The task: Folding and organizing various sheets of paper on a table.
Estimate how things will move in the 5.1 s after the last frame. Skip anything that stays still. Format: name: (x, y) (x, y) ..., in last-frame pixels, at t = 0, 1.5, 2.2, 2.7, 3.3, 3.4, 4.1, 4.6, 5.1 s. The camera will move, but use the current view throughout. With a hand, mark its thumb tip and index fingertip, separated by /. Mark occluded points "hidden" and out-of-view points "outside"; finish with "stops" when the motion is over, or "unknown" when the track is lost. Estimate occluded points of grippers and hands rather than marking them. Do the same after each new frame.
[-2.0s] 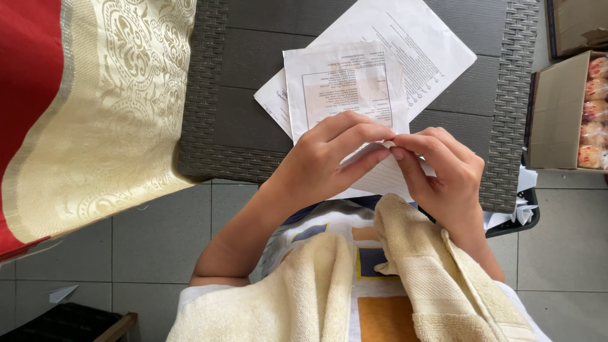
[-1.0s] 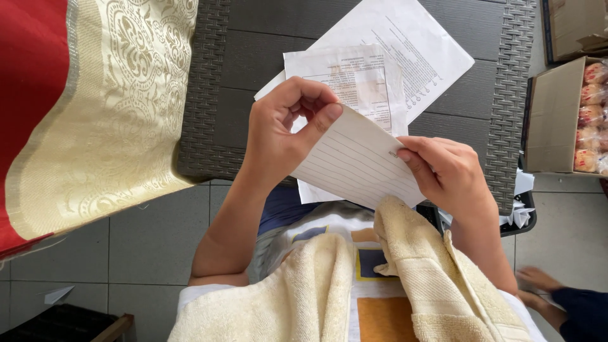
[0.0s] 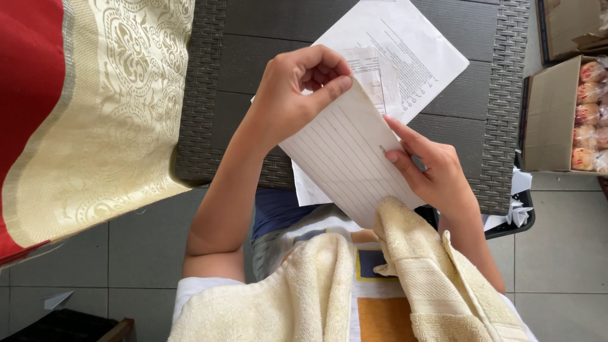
lined white paper sheet: (347, 152) (368, 95) (367, 95) (370, 99) (374, 126) (373, 128) (379, 107) (373, 103) (372, 103)
science module cover sheet with orange print: (366, 90) (366, 90) (366, 90) (366, 90) (349, 131) (347, 132) (353, 139) stops
left hand: (352, 81)/(349, 81) (344, 97)/(344, 54) (342, 139)/(348, 94) (335, 174)/(354, 99) (336, 156)/(351, 139) (334, 155)/(350, 138) (346, 113)/(340, 104) (341, 108)/(337, 86) (341, 109)/(336, 87)
right hand: (392, 152)/(390, 121) (400, 94)/(405, 75) (401, 93)/(405, 73) (405, 95)/(408, 66) (345, 136)/(331, 112) (350, 118)/(329, 101) (415, 98)/(424, 109) (338, 75)/(334, 66) (346, 69)/(341, 75)

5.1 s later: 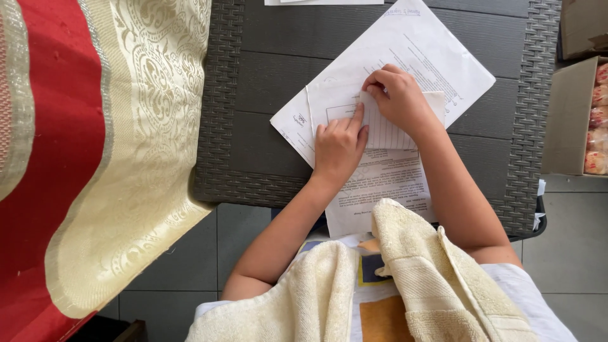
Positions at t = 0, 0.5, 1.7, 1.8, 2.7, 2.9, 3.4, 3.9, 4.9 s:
lined white paper sheet: (399, 122) (399, 121) (397, 124) (398, 124) (403, 126) (402, 127) (402, 125) (400, 124) (398, 136)
left hand: (366, 128)/(362, 105) (367, 126)/(362, 105) (365, 146)/(367, 101) (364, 147)/(370, 97) (356, 146)/(366, 95) (367, 152)/(367, 95) (367, 150)/(365, 97) (366, 150)/(366, 91) (382, 177)/(370, 142)
right hand: (372, 87)/(367, 92) (368, 88)/(369, 89) (371, 91)/(369, 83) (367, 89)/(372, 70) (346, 169)/(358, 126) (402, 175)/(414, 137) (366, 165)/(371, 117) (428, 109)/(437, 82) (392, 110)/(405, 90)

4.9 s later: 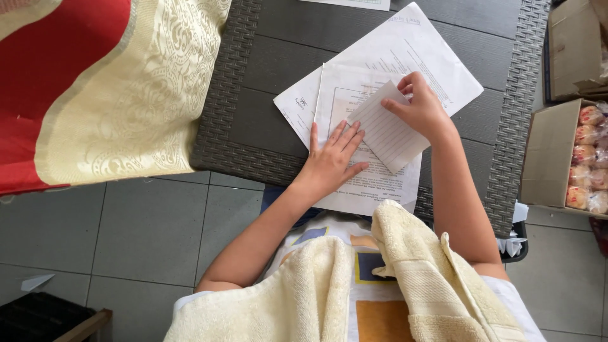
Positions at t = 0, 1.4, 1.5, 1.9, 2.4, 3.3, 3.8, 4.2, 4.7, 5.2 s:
lined white paper sheet: (389, 127) (373, 136) (374, 136) (372, 136) (372, 137) (370, 138) (371, 138) (372, 139) (372, 139) (373, 149)
left hand: (370, 164)/(363, 131) (353, 146)/(362, 112) (353, 146)/(362, 112) (352, 134)/(361, 109) (352, 104)/(357, 85) (353, 138)/(362, 112) (354, 149)/(362, 113) (356, 149)/(368, 114) (357, 152)/(366, 117) (356, 151)/(363, 117)
right hand: (386, 103)/(399, 87) (368, 158)/(357, 133) (368, 159)/(356, 134) (368, 161)/(355, 135) (372, 161)/(356, 134) (367, 161)/(355, 136) (368, 161)/(355, 137) (369, 161)/(356, 137) (370, 159)/(359, 131) (362, 172)/(390, 142)

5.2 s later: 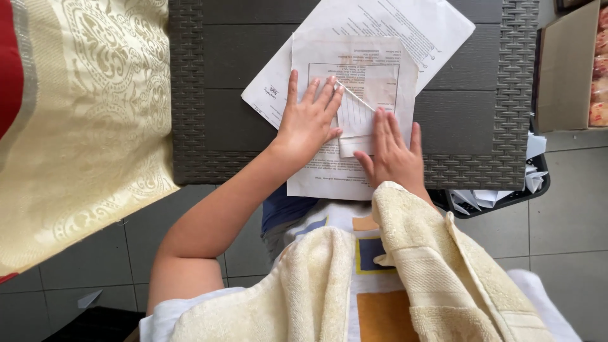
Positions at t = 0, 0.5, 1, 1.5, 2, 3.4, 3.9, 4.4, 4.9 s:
lined white paper sheet: (359, 123) (358, 122) (349, 118) (347, 117) (347, 116) (351, 132) stops
left hand: (342, 129)/(342, 89) (343, 130)/(344, 90) (339, 129)/(339, 97) (326, 116)/(338, 89) (324, 112)/(341, 93) (370, 125)/(384, 95) (376, 58)/(375, 14) (351, 4)/outside (335, 84)/(341, 81)
right hand: (352, 151)/(376, 111) (367, 124)/(378, 106) (352, 153)/(342, 122) (348, 153)/(339, 125) (348, 152)/(339, 125) (339, 199)/(344, 159) (337, 197)/(345, 160) (341, 199)/(346, 158) (350, 189)/(355, 157)

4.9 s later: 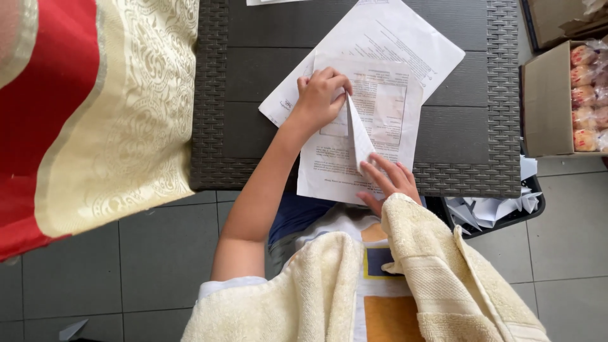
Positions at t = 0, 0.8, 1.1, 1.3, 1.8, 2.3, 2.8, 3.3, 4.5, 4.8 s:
lined white paper sheet: (361, 141) (380, 149) (398, 132) (394, 138) (373, 150) (412, 158) (415, 168) (455, 165) (495, 224) (487, 209)
science module cover sheet with orange print: (361, 130) (361, 130) (361, 130) (361, 130) (361, 130) (361, 130) (361, 130) (361, 130) (364, 114) (352, 117)
left hand: (344, 98)/(350, 95) (385, 118)/(389, 107) (406, 133)/(411, 126) (404, 137)/(406, 122) (413, 141)/(401, 140) (413, 163)/(411, 169) (427, 175)/(423, 171) (451, 164)/(444, 169) (401, 111)/(396, 96) (365, 127)/(355, 113)
right hand: (358, 193)/(364, 162) (424, 182)/(407, 129) (400, 134)/(403, 126) (400, 138)/(404, 131) (422, 135)/(424, 140) (420, 152)/(413, 154) (433, 154)/(434, 160) (477, 143)/(467, 161) (510, 232)/(510, 234) (495, 214)/(502, 210)

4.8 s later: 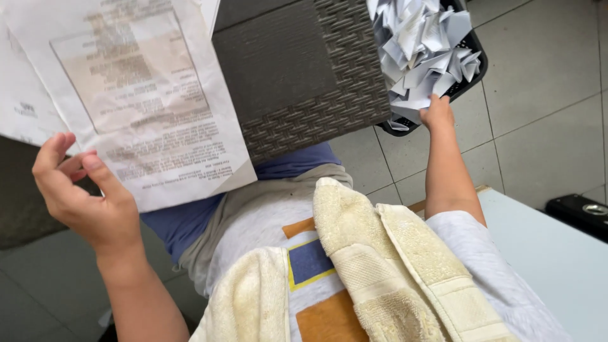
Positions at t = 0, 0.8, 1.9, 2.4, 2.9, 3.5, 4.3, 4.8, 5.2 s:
science module cover sheet with orange print: (138, 100) (161, 137) (150, 77) (141, 81) (85, 47) (91, 42) (113, 47) stops
left hand: (86, 157)/(66, 138) (126, 222)/(135, 222) (159, 106)/(133, 71) (33, 117)/outside outside (32, 112)/outside (163, 154)/(152, 121) (154, 143)/(158, 122) (145, 147)/(158, 132)
right hand: (422, 109)/(431, 99) (436, 10)/(414, 11) (223, 99)/(211, 64) (204, 76)/(211, 79) (172, 77)/(158, 65) (194, 104)/(199, 51) (199, 139)/(193, 127) (181, 135)/(171, 121) (182, 120)/(171, 120)

